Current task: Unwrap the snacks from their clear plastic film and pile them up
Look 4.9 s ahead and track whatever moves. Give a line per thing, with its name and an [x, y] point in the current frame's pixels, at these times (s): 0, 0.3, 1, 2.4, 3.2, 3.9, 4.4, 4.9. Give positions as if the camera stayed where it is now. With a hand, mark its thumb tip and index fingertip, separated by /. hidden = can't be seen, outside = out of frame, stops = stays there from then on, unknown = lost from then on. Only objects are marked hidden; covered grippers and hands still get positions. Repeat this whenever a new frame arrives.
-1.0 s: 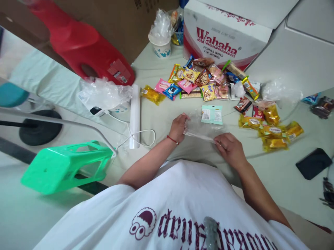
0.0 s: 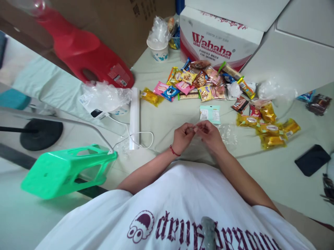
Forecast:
clear plastic film: [210, 134] [207, 134] [209, 134] [208, 140] [204, 145] [205, 147] [204, 143] [208, 142]
left hand: [196, 129]/[195, 129] [192, 126]/[193, 129] [193, 127]/[196, 133] [183, 129]/[180, 133] [202, 131]/[197, 125] [182, 130]/[183, 125] [196, 139]/[198, 128] [196, 138]/[199, 128]
right hand: [196, 129]/[198, 126] [197, 126]/[196, 121] [197, 125]/[198, 126] [232, 152]/[232, 154] [211, 137]/[208, 137] [230, 141]/[231, 147] [241, 149]/[241, 151] [216, 111]/[214, 108]

